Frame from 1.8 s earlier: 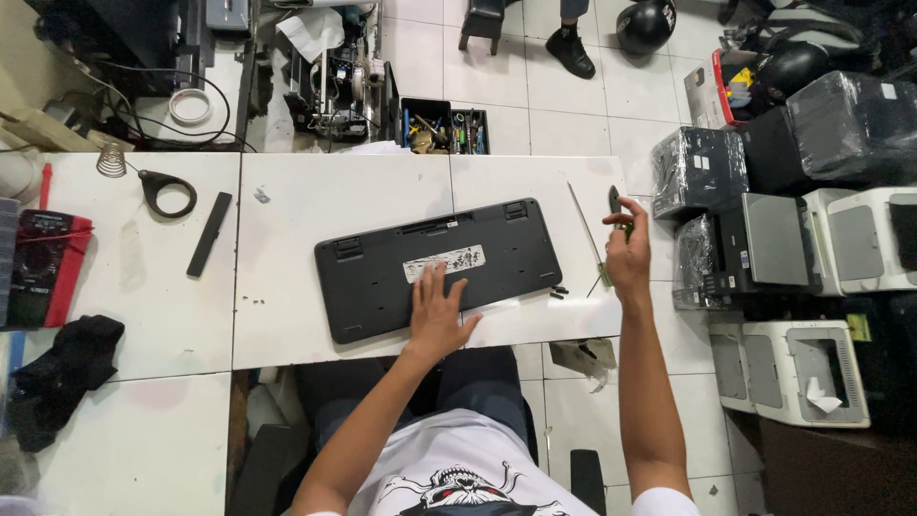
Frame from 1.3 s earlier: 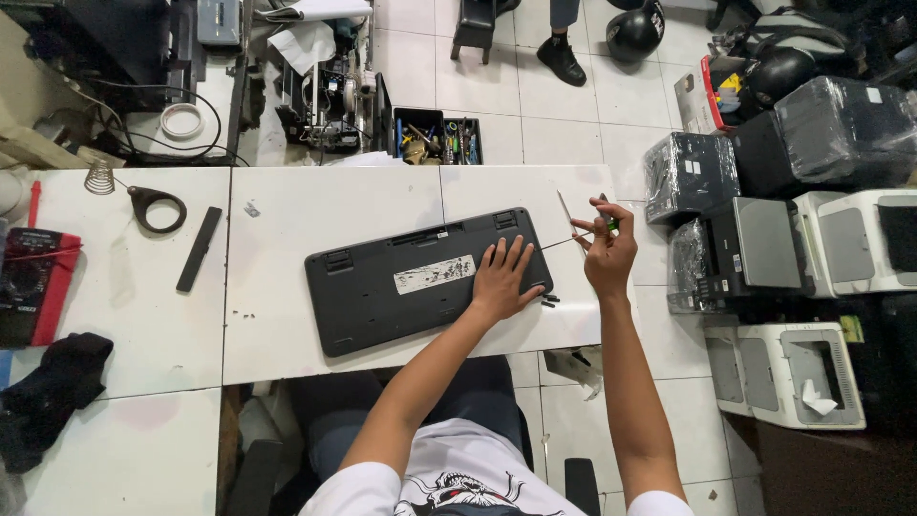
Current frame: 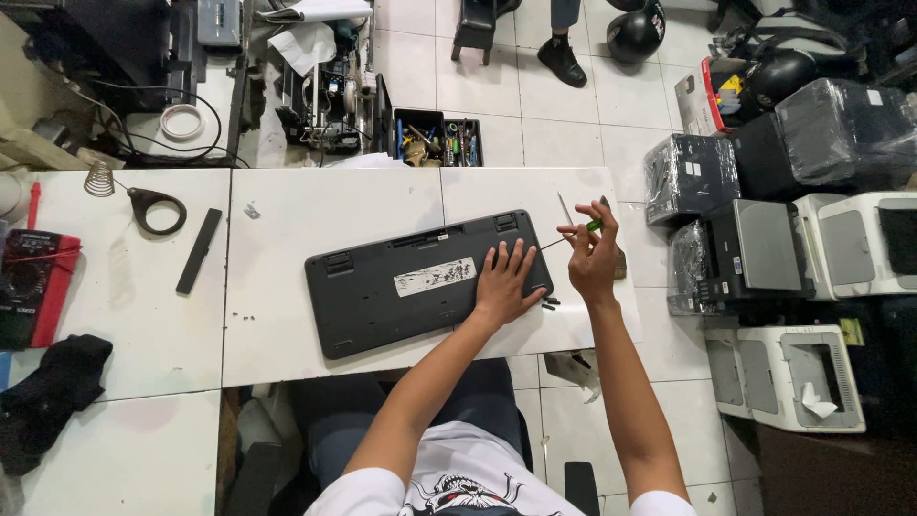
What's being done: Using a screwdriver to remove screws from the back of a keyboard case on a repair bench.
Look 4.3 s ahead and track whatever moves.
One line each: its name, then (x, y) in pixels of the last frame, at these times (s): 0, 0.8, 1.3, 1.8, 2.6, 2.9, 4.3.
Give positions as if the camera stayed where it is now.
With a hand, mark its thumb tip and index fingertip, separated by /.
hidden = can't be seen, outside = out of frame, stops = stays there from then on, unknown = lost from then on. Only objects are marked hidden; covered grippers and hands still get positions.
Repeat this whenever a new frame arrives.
short green-handled screwdriver: (576, 234) (562, 244) (561, 238) (561, 235) (565, 231) (558, 228) (554, 256)
left hand: (546, 292)/(535, 247) (544, 293)/(532, 249) (543, 303)/(531, 249) (540, 303)/(530, 250) (510, 299)/(529, 297) (509, 297)/(527, 297) (234, 320)/(233, 309)
right hand: (585, 226)/(596, 199) (563, 237)/(585, 225) (564, 230)/(576, 232) (564, 222)/(577, 231) (570, 218)/(582, 218) (557, 214)/(571, 220) (564, 249)/(580, 254)

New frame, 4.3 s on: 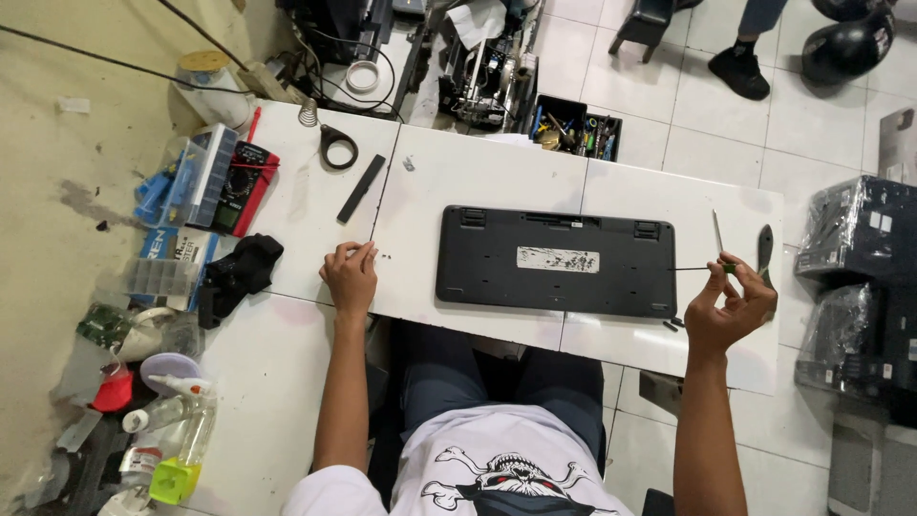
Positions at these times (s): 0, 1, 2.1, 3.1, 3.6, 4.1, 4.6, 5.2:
short green-handled screwdriver: (705, 268) (691, 360) (625, 323) (608, 317) (615, 320) (618, 321) (622, 292) (623, 290)
left hand: (372, 252)/(374, 243) (608, 306)/(615, 300) (598, 306)/(601, 302) (594, 307)/(598, 303) stops
right hand: (718, 264)/(739, 273) (687, 348)/(691, 341) (612, 309)/(613, 303) (598, 308)/(602, 304) (605, 311)/(606, 308) (614, 315)/(609, 307) (609, 302)/(613, 297) (608, 306)/(612, 299)

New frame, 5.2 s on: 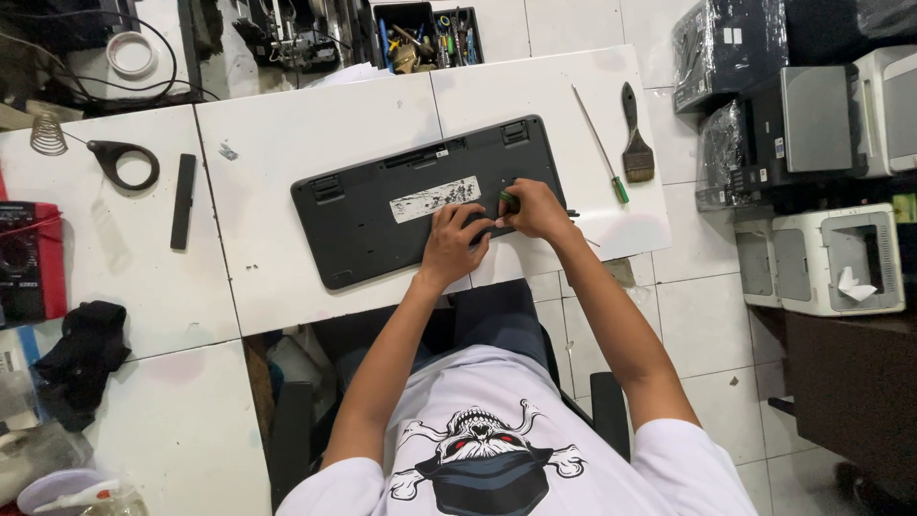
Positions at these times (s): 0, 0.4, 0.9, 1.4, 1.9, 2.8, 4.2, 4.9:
short green-handled screwdriver: (512, 202) (508, 203) (513, 204) (528, 189) (541, 189) (538, 192) (521, 208) (522, 228)
right hand: (504, 223)/(504, 215) (502, 225)/(502, 214) (499, 225)/(503, 213) (517, 191)/(514, 173) (553, 178)/(552, 166) (546, 181)/(543, 169) (527, 203)/(538, 183) (524, 221)/(542, 220)

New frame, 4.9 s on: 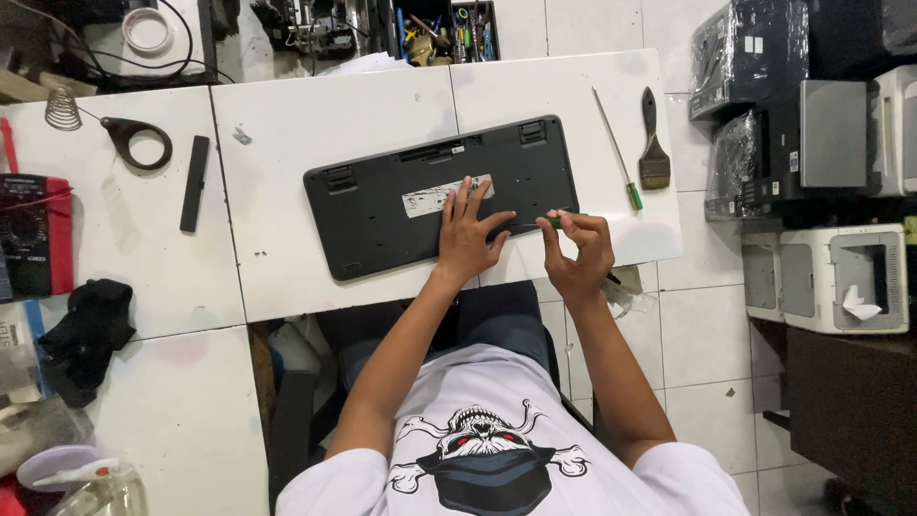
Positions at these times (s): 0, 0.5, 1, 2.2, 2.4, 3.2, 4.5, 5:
short green-handled screwdriver: (539, 228) (528, 221) (543, 214) (538, 214) (536, 216) (500, 307) (602, 237) (597, 221)
left hand: (509, 233)/(514, 216) (471, 231)/(477, 216) (242, 274)/(228, 258) (263, 264)/(255, 254) (286, 263)/(273, 253) (457, 296)/(451, 280) (513, 261)/(514, 225) (517, 266)/(510, 225)
right hand: (541, 221)/(560, 221) (531, 214)/(543, 217) (549, 208)/(569, 210) (542, 211)/(552, 216) (542, 216)/(552, 221) (498, 282)/(492, 266) (571, 225)/(574, 221) (570, 209)/(570, 203)

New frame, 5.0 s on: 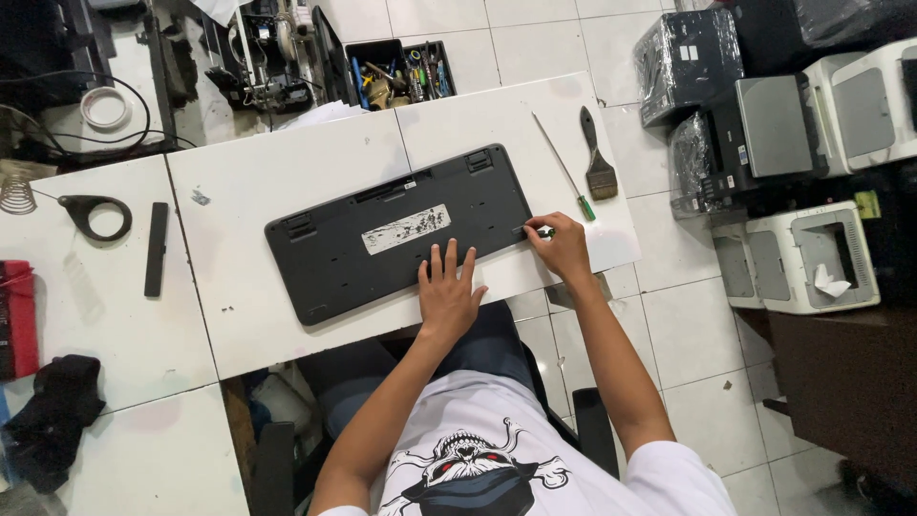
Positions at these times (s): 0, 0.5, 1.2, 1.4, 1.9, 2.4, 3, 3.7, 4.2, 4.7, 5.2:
short green-handled screwdriver: (553, 236) (543, 237) (570, 284) (573, 286) (574, 297) (581, 291) (580, 291) (589, 245) (611, 213) (591, 205) (586, 204)
left hand: (485, 289)/(472, 251) (485, 292)/(472, 252) (486, 292)/(473, 250) (486, 292)/(473, 250) (486, 293)/(473, 251) (484, 294)/(472, 251) (485, 293)/(472, 251) (484, 292)/(472, 249) (516, 269)/(516, 232) (522, 262)/(526, 227) (523, 262)/(527, 228)
right hand: (526, 228)/(525, 222) (525, 232)/(525, 227) (520, 246)/(523, 230) (518, 249)/(523, 229) (523, 254)/(525, 229) (525, 252)/(525, 226) (525, 250)/(525, 225) (573, 229)/(581, 213) (628, 199)/(629, 196) (603, 186)/(603, 182) (599, 183)/(599, 179)

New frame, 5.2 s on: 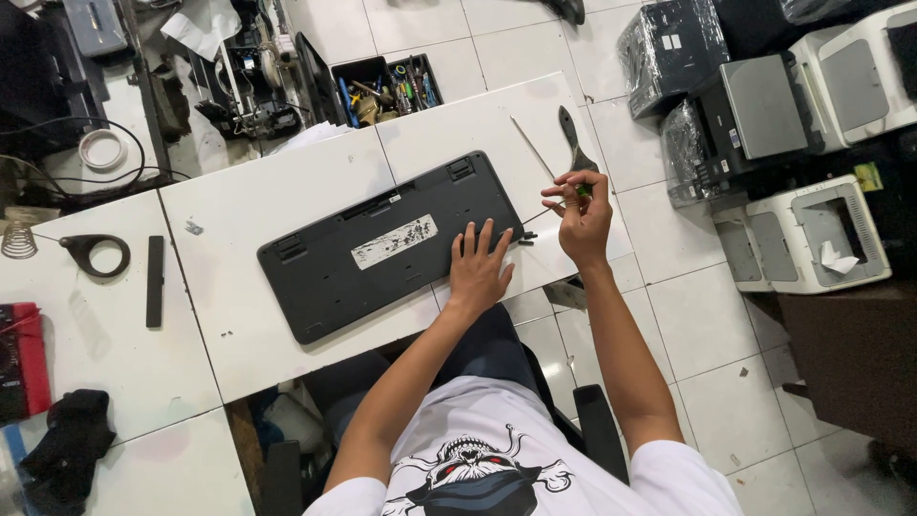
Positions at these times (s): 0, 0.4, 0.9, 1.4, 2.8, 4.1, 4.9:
short green-handled screwdriver: (560, 204) (547, 194) (534, 190) (529, 204) (525, 221) stops
left hand: (510, 266)/(510, 231) (511, 266)/(511, 230) (512, 267)/(511, 232) (513, 268)/(511, 234) (510, 270)/(501, 232) (502, 293)/(486, 256) (490, 300)/(475, 258)
right hand: (571, 182)/(570, 178) (544, 174)/(558, 162) (534, 180)/(542, 151) (535, 196)/(536, 173) (523, 218)/(537, 218) (522, 218)/(540, 226) (522, 217)/(539, 217)

